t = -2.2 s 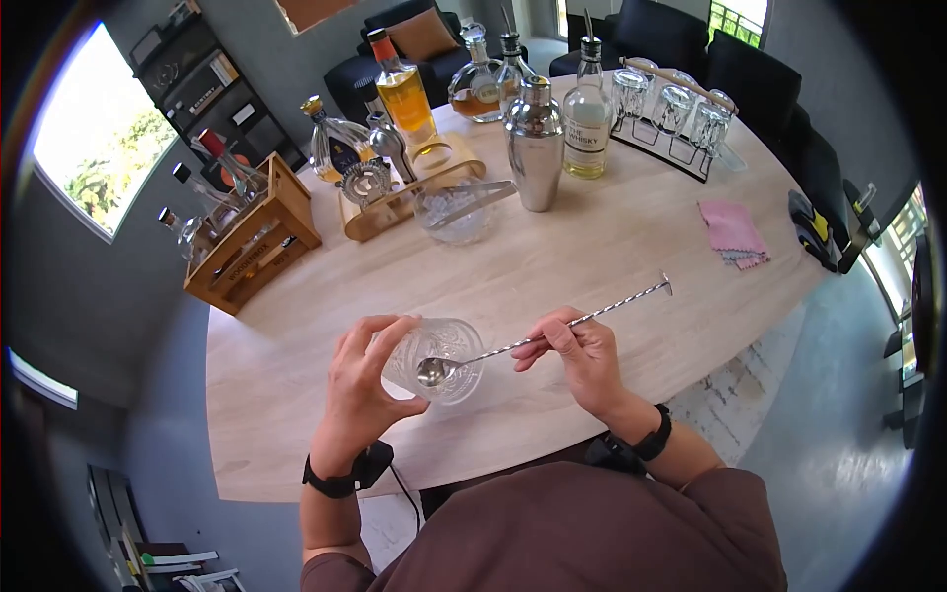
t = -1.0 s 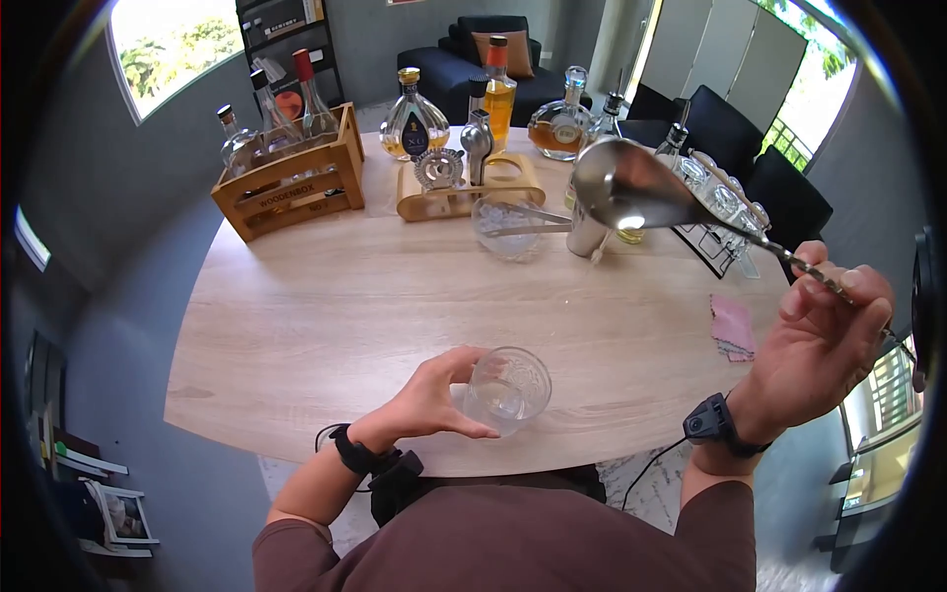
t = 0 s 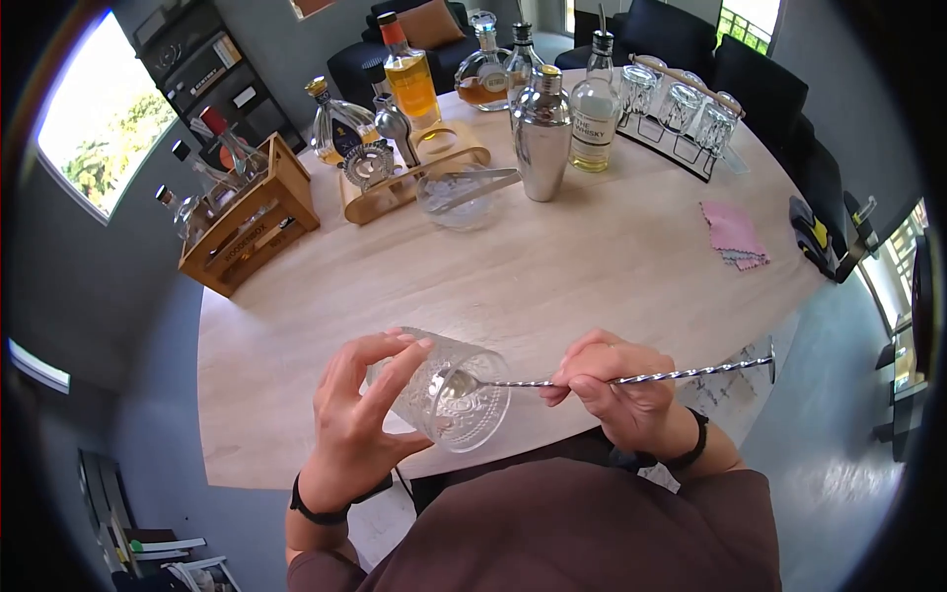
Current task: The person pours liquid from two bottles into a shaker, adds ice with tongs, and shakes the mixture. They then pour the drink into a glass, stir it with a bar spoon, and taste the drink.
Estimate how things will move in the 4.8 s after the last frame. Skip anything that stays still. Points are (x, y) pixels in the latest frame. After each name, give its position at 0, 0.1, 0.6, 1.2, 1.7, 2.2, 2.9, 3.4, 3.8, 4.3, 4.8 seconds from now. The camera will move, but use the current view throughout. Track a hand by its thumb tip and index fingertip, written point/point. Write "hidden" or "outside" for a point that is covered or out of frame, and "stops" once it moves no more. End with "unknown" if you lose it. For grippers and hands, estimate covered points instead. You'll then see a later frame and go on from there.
long twisted metal bar spoon: (607, 380) (602, 373) (590, 346) (636, 310) (658, 356) (592, 413) (573, 366) (615, 319) (753, 139) (581, 397) (573, 370)
wide patterned glass tumbler: (448, 391) (449, 388) (454, 362) (487, 382) (477, 392) (443, 399) (430, 373) (466, 380) (465, 382) (440, 391) (444, 396)
left hand: (435, 419)/(430, 346) (430, 420)/(433, 346) (450, 401)/(435, 322) (492, 431)/(471, 354) (481, 442)/(460, 362) (435, 439)/(411, 355) (435, 417)/(403, 335) (479, 434)/(443, 351) (478, 437)/(443, 355) (447, 437)/(409, 351) (422, 428)/(422, 355)
right hand: (567, 384)/(561, 386) (570, 377)/(561, 378) (595, 335)/(572, 344) (748, 312)/(685, 301) (842, 533)/(795, 400) (555, 405)/(555, 411) (592, 354)/(564, 358) (744, 347)/(678, 306) unknown

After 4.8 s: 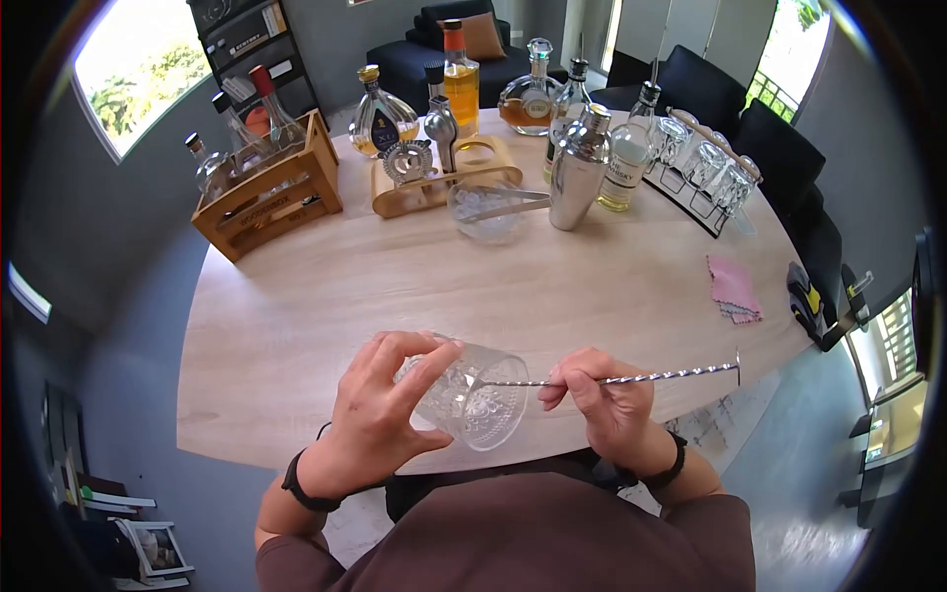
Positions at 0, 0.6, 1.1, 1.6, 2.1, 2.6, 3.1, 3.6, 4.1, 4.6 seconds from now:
long twisted metal bar spoon: (595, 382) (617, 360) (639, 363) (616, 423) (590, 423) (591, 391) (621, 369) (735, 268) (649, 335) (564, 345)
wide patterned glass tumbler: (469, 392) (479, 371) (475, 377) (462, 397) (467, 402) (467, 388) (469, 369) (474, 376) (475, 370) (487, 361)
left hand: (437, 422)/(460, 348) (483, 423)/(456, 336) (478, 433)/(452, 344) (464, 440)/(439, 352) (446, 433)/(446, 355) (447, 422)/(449, 344) (475, 418)/(445, 337) (479, 427)/(452, 347) (480, 423)/(455, 340) (490, 407)/(472, 336)
right hand: (567, 380)/(557, 386) (661, 351)/(630, 352) (707, 371)/(669, 357) (603, 418)/(596, 413) (559, 410)/(551, 409) (581, 388)/(571, 383) (669, 375)/(639, 365) (861, 401)/(817, 311) (778, 399)/(718, 363) (538, 351)/(536, 354)

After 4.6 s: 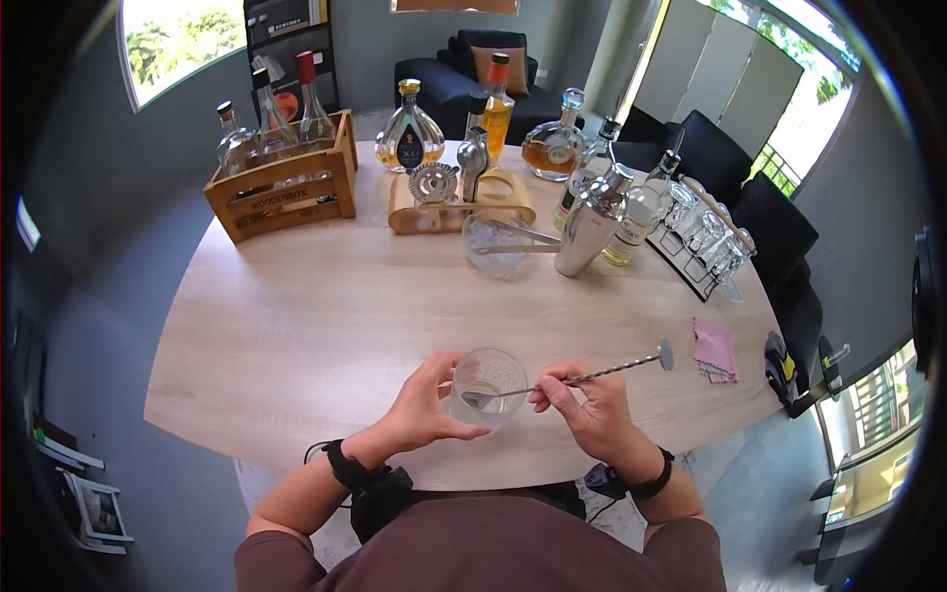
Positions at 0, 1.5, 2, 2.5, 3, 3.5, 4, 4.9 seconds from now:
long twisted metal bar spoon: (570, 382) (537, 347) (373, 196) (378, 165) (391, 153) (385, 154) (407, 148) (412, 152)
left hand: (486, 432)/(475, 362) (518, 343)/(532, 331) (359, 151)/(358, 174) (383, 142)/(378, 159) (397, 126)/(391, 146) (390, 130)/(384, 148) (411, 131)/(405, 147) (419, 129)/(416, 145)
right hand: (545, 384)/(542, 387) (584, 338)/(557, 345) (596, 314)/(585, 316) (587, 318)/(579, 321) (580, 323)/(571, 326) (574, 327)/(565, 331) (570, 329)/(563, 334) (564, 335)/(557, 338)

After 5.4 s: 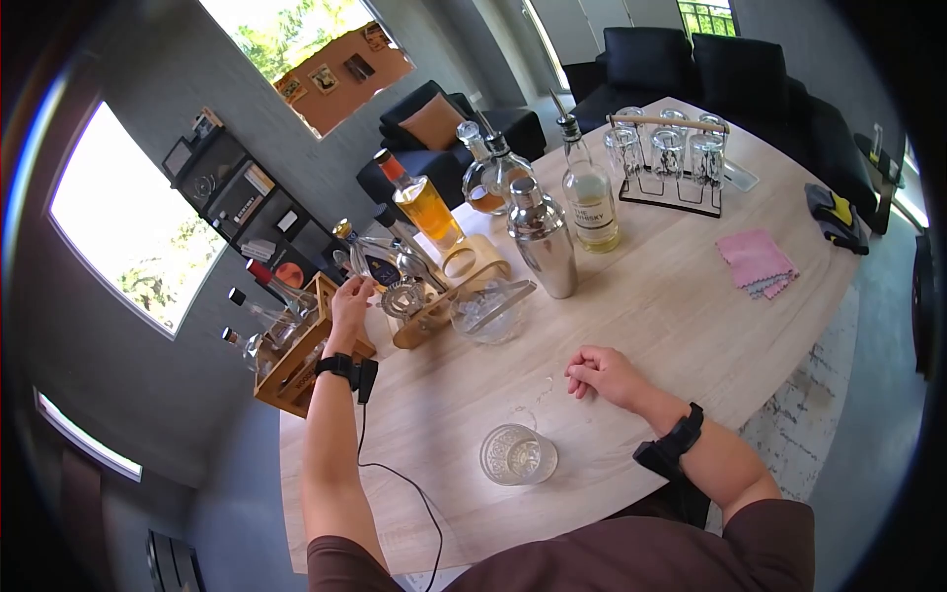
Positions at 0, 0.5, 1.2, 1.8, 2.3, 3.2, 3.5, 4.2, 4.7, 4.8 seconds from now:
long twisted metal bar spoon: (371, 293) (373, 292) (386, 317) (386, 317) (386, 317) (387, 354) (390, 351) (285, 352) (330, 335) (335, 332)
wide patterned glass tumbler: (518, 454) (518, 454) (518, 454) (514, 448) (492, 437) stops
left hand: (370, 279)/(374, 282) (375, 281)/(371, 286) (466, 475)/(459, 398) (530, 478)/(510, 429) (507, 466)/(482, 419) (406, 347)/(405, 357) (406, 355)/(408, 361) (303, 330)/(312, 334) (328, 322)/(336, 325) (333, 318)/(340, 321)
right hand: (570, 370)/(568, 375) (569, 371)/(568, 377) (568, 370)/(567, 376) (582, 347)/(577, 351) (713, 182)/(715, 173) (701, 252)/(700, 245) (696, 269)/(695, 263) (628, 307)/(625, 301) (621, 322)/(616, 319) (621, 323)/(616, 321)

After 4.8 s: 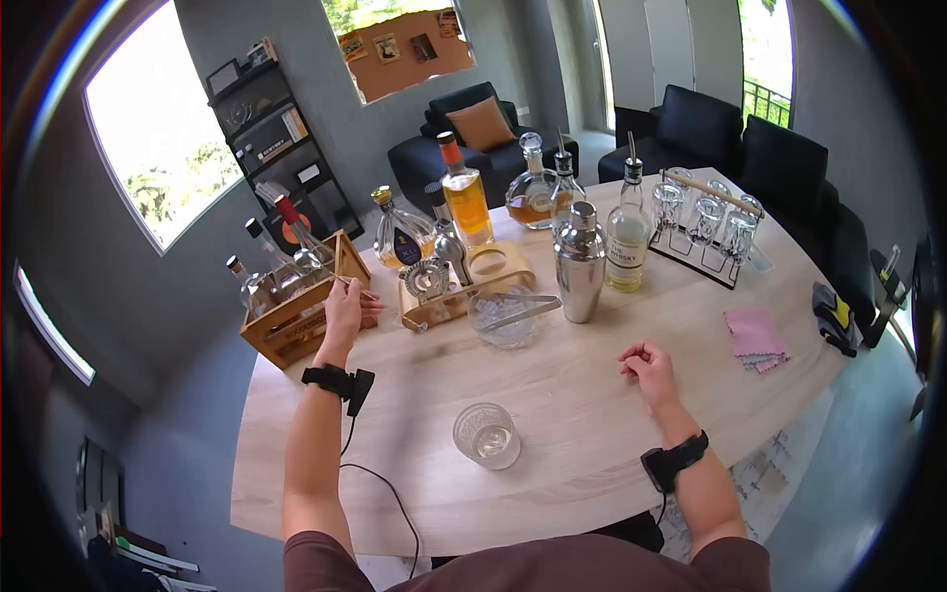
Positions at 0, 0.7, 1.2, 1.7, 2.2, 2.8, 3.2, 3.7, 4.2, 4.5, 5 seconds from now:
long twisted metal bar spoon: (358, 292) (381, 276) (397, 278) (393, 263) (387, 252) (402, 253) (388, 267) stops
left hand: (354, 278)/(359, 283) (378, 267)/(380, 271) (387, 264)/(389, 266) (394, 255)/(394, 260) (392, 249)/(393, 251) (409, 244)/(412, 259) (384, 252)/(397, 264) (388, 256)/(392, 270) (440, 447)/(439, 397) (484, 477)/(464, 413) (496, 469)/(483, 418)

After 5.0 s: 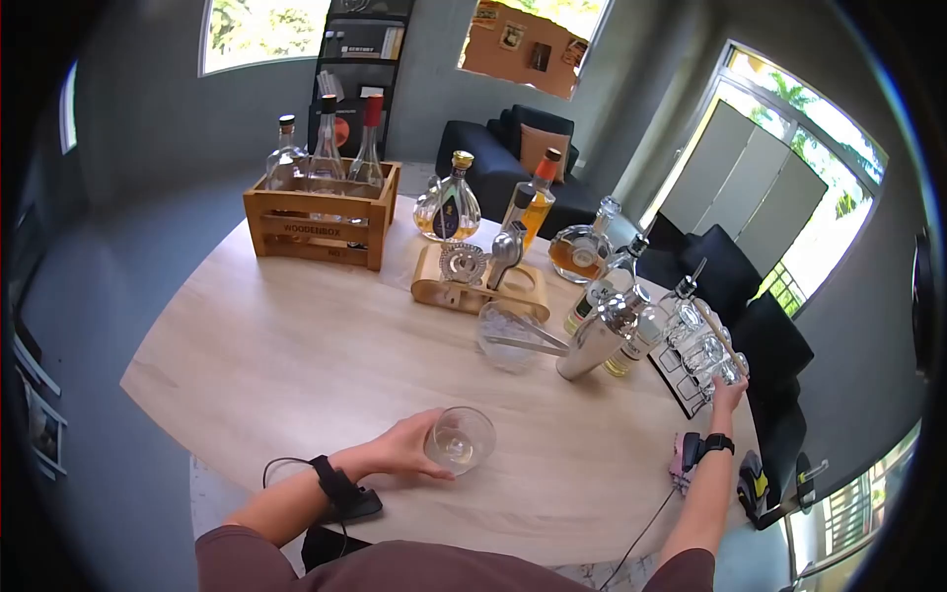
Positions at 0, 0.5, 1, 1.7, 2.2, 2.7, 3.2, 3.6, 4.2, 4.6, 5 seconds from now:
wide patterned glass tumbler: (459, 440) (462, 438) (461, 439) (458, 438) (443, 436) (416, 399) (416, 411) (432, 419) (442, 416) (452, 417) (460, 420)
tall clear drinking glass: (725, 373) (755, 361) (654, 413) (557, 418) (551, 422) (495, 439) (483, 449) (478, 452) (462, 461) stops
left hand: (453, 475)/(458, 420) (453, 473)/(459, 421) (451, 474)/(458, 421) (452, 477)/(461, 422) (445, 472)/(446, 420) (425, 439)/(409, 379) (410, 450)/(404, 386) (413, 451)/(426, 384) (408, 444)/(444, 372) (418, 443)/(457, 373) (425, 442)/(468, 375)
right hand: (712, 375)/(743, 374) (754, 354)/(783, 362) (694, 408)/(647, 393) (580, 434)/(552, 403) (522, 445)/(531, 401) (479, 473)/(487, 424) (472, 487)/(476, 435) (471, 489)/(473, 437) (463, 498)/(461, 443) stops

